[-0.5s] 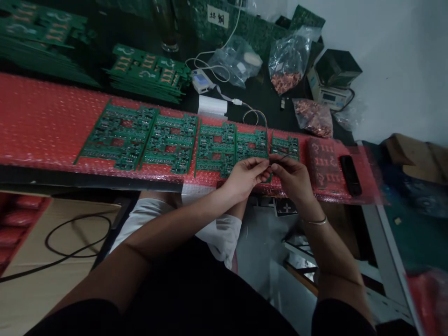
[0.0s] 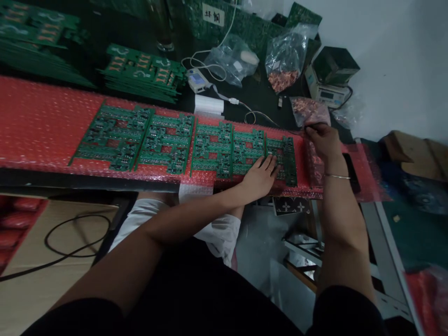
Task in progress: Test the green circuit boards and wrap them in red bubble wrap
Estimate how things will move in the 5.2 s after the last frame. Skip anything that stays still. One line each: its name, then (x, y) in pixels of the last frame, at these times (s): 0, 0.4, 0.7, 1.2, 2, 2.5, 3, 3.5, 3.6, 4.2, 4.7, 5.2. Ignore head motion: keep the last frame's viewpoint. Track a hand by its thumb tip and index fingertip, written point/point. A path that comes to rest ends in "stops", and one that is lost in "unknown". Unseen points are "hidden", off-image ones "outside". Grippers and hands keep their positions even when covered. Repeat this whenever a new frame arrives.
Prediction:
thin multicolored test cable with probe connector: (273, 121) (272, 121) (269, 119) (264, 118) (264, 117) (265, 117) (272, 120) (273, 121) (273, 120) (275, 122) (281, 132) (279, 133)
left hand: (271, 177)/(280, 166) (267, 198)/(269, 178) (200, 192)/(205, 185) (182, 199)/(183, 192) (179, 200)/(182, 194) (173, 199)/(175, 200) (278, 145)/(280, 151) (282, 144)/(280, 142) (283, 145)/(281, 141) (279, 152)/(282, 152) (281, 155)/(286, 150) (211, 179)/(215, 174)
right hand: (303, 126)/(305, 128) (288, 137)/(288, 138) (288, 139)/(287, 138) (288, 139)/(287, 140) (289, 142)/(289, 139) (288, 140)/(288, 139) (292, 131)/(291, 132) (292, 129)/(291, 132) (292, 130)/(291, 132) (293, 129)/(291, 131) (294, 168)/(292, 169) (291, 168)/(290, 169)

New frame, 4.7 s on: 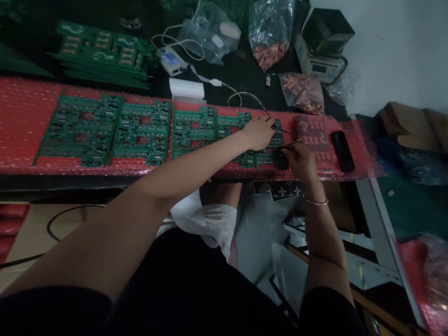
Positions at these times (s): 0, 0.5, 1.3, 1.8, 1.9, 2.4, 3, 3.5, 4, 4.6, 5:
thin multicolored test cable with probe connector: (267, 112) (265, 113) (265, 113) (267, 115) (271, 117) (273, 119) (271, 116) (257, 116) (250, 114) stops
left hand: (270, 139)/(276, 133) (190, 168)/(195, 163) (165, 193)/(168, 192) (274, 162)/(274, 165) (276, 160)/(275, 162) (279, 160)/(277, 163) (279, 168)/(277, 169) (222, 191)/(227, 183) (175, 191)/(176, 186) (170, 189)/(173, 188) (248, 137)/(252, 141)
right hand: (283, 151)/(282, 152) (281, 151)/(281, 152) (281, 153)/(283, 152) (287, 147)/(287, 149) (288, 146)/(287, 148) (288, 145)/(287, 147) (286, 143)/(284, 143) (270, 147)/(266, 148) (268, 148)/(267, 144) (267, 147)/(267, 143) (269, 144)/(270, 141)

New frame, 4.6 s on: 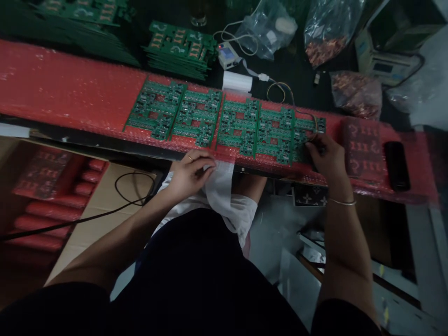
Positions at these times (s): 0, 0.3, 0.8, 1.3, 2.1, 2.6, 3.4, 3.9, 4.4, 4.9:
thin multicolored test cable with probe connector: (295, 105) (298, 105) (301, 104) (305, 109) (292, 93) (290, 96) (289, 91) (291, 91) (292, 90) (296, 104)
left hand: (213, 166)/(215, 166) (290, 130)/(293, 135) (299, 130)/(300, 137) unknown
right hand: (307, 144)/(307, 140) (311, 141)/(311, 139) (315, 140)/(314, 137) (320, 135)/(318, 135) (283, 103)/(286, 109) (285, 106)/(287, 108) (284, 104)/(287, 108) (293, 99)/(292, 103) (298, 97)/(296, 104) (284, 139)/(286, 144)

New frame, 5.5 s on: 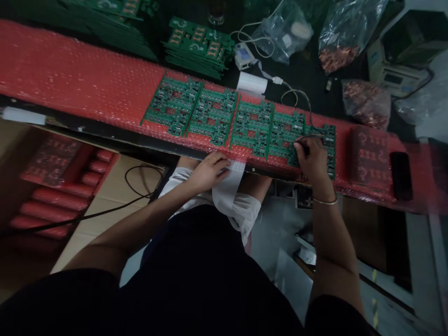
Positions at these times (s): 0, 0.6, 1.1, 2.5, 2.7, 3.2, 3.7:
thin multicolored test cable with probe connector: (309, 107) (310, 107) (312, 108) (308, 100) (301, 95) (298, 93) (296, 93)
left hand: (228, 169)/(231, 168) (240, 164)/(243, 168) (290, 155)/(290, 158) (286, 169)/(289, 163) (269, 179)/(273, 171) (223, 165)/(228, 161) (226, 170)/(229, 167)
right hand: (295, 144)/(296, 147) (295, 144)/(295, 145) (295, 142)/(294, 144) (289, 135)/(287, 134) (285, 136)/(282, 135) stops

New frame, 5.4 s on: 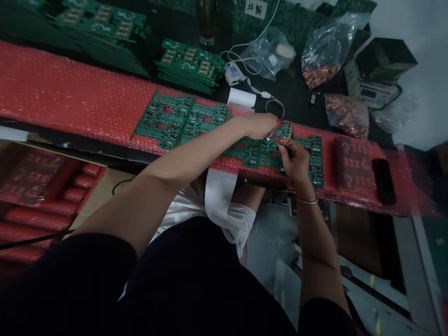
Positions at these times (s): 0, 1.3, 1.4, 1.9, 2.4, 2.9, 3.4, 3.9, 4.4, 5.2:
thin multicolored test cable with probe connector: (283, 113) (277, 103) (276, 102) (278, 105) (279, 105) (280, 105) (280, 105) (281, 105) (280, 107) (281, 110)
left hand: (265, 132)/(267, 137) (247, 176)/(253, 163) (234, 180)/(239, 170) (222, 186)/(225, 185) (225, 182)/(230, 182) (225, 176)/(229, 177) (249, 124)/(251, 128) (251, 124)/(252, 124) (248, 134)/(253, 132) (229, 182)/(231, 178)
right hand: (280, 147)/(279, 145) (258, 110)/(258, 114) (254, 111)/(256, 115) (251, 112)/(255, 116) (250, 112)/(253, 115) (251, 112)/(253, 115) (255, 114)/(254, 117) (255, 115)/(253, 117) (255, 130)/(258, 135) (248, 145)/(250, 148)

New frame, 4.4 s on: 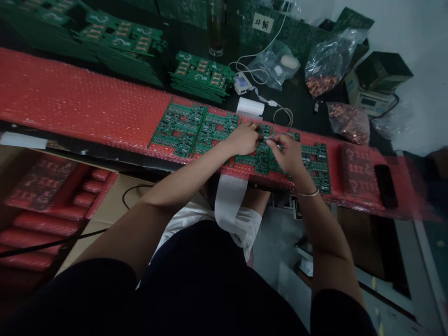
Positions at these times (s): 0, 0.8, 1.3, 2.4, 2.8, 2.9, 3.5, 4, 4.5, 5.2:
thin multicolored test cable with probe connector: (291, 117) (292, 119) (293, 119) (294, 118) (288, 119) (286, 117) (267, 109) (266, 112) (270, 112) (273, 110)
left hand: (258, 140)/(262, 138) (241, 187)/(243, 183) (241, 190)/(242, 191) (258, 165)/(259, 164) (257, 173)/(261, 170) (256, 177)/(261, 170) (237, 188)/(240, 185) (243, 191)/(245, 186) (243, 189)/(245, 189) (243, 133)/(246, 137)
right hand: (268, 138)/(269, 142) (259, 151)/(261, 154) (259, 151)/(261, 154) (260, 150)/(261, 154) (258, 142)/(256, 143) (254, 143)/(252, 143) (250, 146)/(247, 147) (248, 146)/(246, 146) (250, 145)/(246, 145) (255, 142)/(253, 140)

